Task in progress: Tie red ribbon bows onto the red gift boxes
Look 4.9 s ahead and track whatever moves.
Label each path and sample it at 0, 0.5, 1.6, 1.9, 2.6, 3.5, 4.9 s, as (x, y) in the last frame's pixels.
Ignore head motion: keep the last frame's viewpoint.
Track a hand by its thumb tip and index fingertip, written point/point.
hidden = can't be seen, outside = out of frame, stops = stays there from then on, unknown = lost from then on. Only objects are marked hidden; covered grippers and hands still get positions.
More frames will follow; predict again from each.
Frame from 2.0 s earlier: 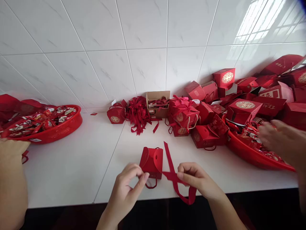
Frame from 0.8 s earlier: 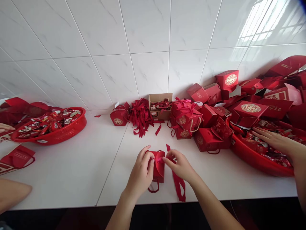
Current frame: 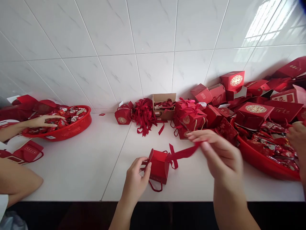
red gift box with cord handles: (158, 166) (160, 169) (165, 169) stops
red satin ribbon: (179, 155) (163, 182) (145, 165) (163, 160) (169, 162) (172, 161) (169, 158)
left hand: (150, 164)/(150, 161) (146, 163)/(145, 159) (114, 171)/(111, 172) (148, 157)/(149, 158) (153, 159)/(145, 171) (140, 165)/(138, 160) (142, 134)/(143, 128)
right hand: (204, 142)/(198, 145) (156, 157)/(159, 167) (187, 158)/(184, 155) (173, 163)/(172, 159) (180, 168)/(181, 169) (182, 171)/(177, 163) (184, 130)/(182, 132)

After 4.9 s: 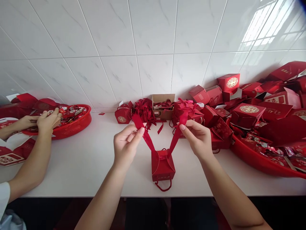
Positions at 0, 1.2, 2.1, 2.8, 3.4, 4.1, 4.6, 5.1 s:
red gift box with cord handles: (163, 165) (163, 165) (163, 165) (163, 165) (163, 165) (163, 165) (168, 161) (170, 159)
red satin ribbon: (168, 152) (167, 152) (172, 150) (171, 131) (167, 135) (166, 159) stops
left hand: (144, 130)/(144, 124) (152, 126)/(157, 128) (153, 124)/(158, 124) (171, 131)/(164, 126) (164, 134)/(162, 121) (128, 163)/(125, 159) (158, 159)/(155, 153) (159, 159)/(156, 154)
right hand: (182, 127)/(180, 128) (178, 124)/(176, 123) (183, 124)/(180, 123) (174, 137)/(166, 131) (176, 137)/(166, 135) (204, 163)/(201, 161) (168, 170)/(164, 149) (174, 157)/(170, 146)

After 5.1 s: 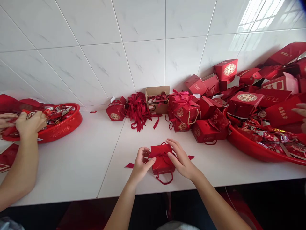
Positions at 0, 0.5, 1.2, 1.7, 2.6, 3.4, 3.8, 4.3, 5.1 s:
red satin ribbon: (161, 154) (163, 154) (170, 150) (164, 150) (161, 151) (162, 148) (162, 149) stops
left hand: (154, 157)/(151, 152) (155, 157)/(146, 162) (170, 153)/(168, 141) (165, 148)/(162, 138) (157, 152)/(149, 163) (162, 147)/(163, 144) (160, 154)/(161, 153) (159, 154)/(159, 155) (159, 152)/(157, 148)
right hand: (169, 154)/(165, 142) (172, 151)/(181, 158) (177, 150)/(174, 155) (167, 151)/(162, 149) (165, 151)/(163, 152) (163, 152)/(162, 160) (165, 151)/(168, 148) (163, 157)/(160, 153) (163, 155)/(161, 161)

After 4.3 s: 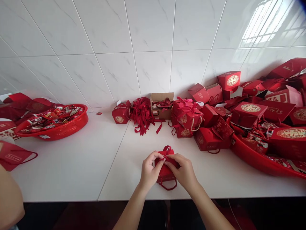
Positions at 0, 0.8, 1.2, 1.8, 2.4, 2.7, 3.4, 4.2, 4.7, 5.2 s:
red satin ribbon: (166, 156) (165, 155) (165, 155) (164, 162) (167, 164) (165, 164) (166, 166) (168, 164) (169, 165) (171, 164)
left hand: (162, 159)/(163, 160) (163, 157)/(161, 152) (162, 154)/(162, 150) (162, 158)/(164, 159) (163, 161)/(166, 160) (160, 159)/(162, 161) (157, 164)/(158, 163) (167, 157)/(157, 164) (169, 162)/(162, 166) (170, 166)/(166, 165)
right hand: (166, 162)/(164, 158) (167, 160)/(164, 166) (169, 157)/(164, 161) (179, 162)/(173, 151) (170, 157)/(165, 152) (173, 159)/(161, 164) (170, 167)/(160, 169) (176, 160)/(177, 162) (178, 158)/(183, 160) (181, 156)/(185, 159)

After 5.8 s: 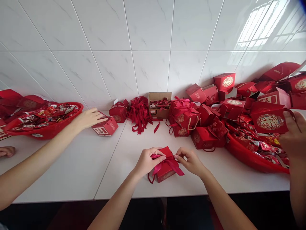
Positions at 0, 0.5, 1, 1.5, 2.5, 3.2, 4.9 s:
red gift box with cord handles: (164, 164) (165, 165) (164, 166) (165, 167) (164, 167) (178, 151) (185, 139)
red satin ribbon: (168, 160) (168, 161) (165, 161) (161, 160) (160, 163) (181, 146) (186, 133)
red gift box with gold lettering: (105, 126) (105, 126) (105, 126) (105, 126) (105, 126) (105, 126) (119, 121)
left hand: (166, 157)/(166, 158) (167, 161)/(166, 162) (149, 157)/(147, 164) (158, 166)/(154, 177) (156, 167)/(152, 178) (173, 162)/(169, 154) (122, 123)/(107, 118)
right hand: (174, 155)/(177, 161) (176, 153)/(179, 158) (173, 157)/(171, 153) (166, 159)/(164, 162) (165, 160)/(163, 163) (200, 161)/(197, 164) (196, 162)/(195, 168)

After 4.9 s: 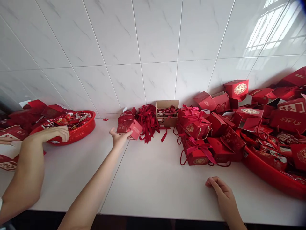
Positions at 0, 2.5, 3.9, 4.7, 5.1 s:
red gift box with gold lettering: (128, 129) (165, 167) (166, 169) (167, 171) (167, 172)
red satin ribbon: hidden (180, 221) (232, 180) (198, 193) (198, 194)
left hand: (131, 131)/(117, 125) (178, 208)/(177, 220) (163, 171)/(157, 157) (168, 168)/(169, 160) (168, 168)/(168, 164)
right hand: (210, 178)/(208, 184) (179, 207)/(173, 225) (216, 131)/(210, 134) (174, 162)/(180, 168) (173, 163)/(178, 170)

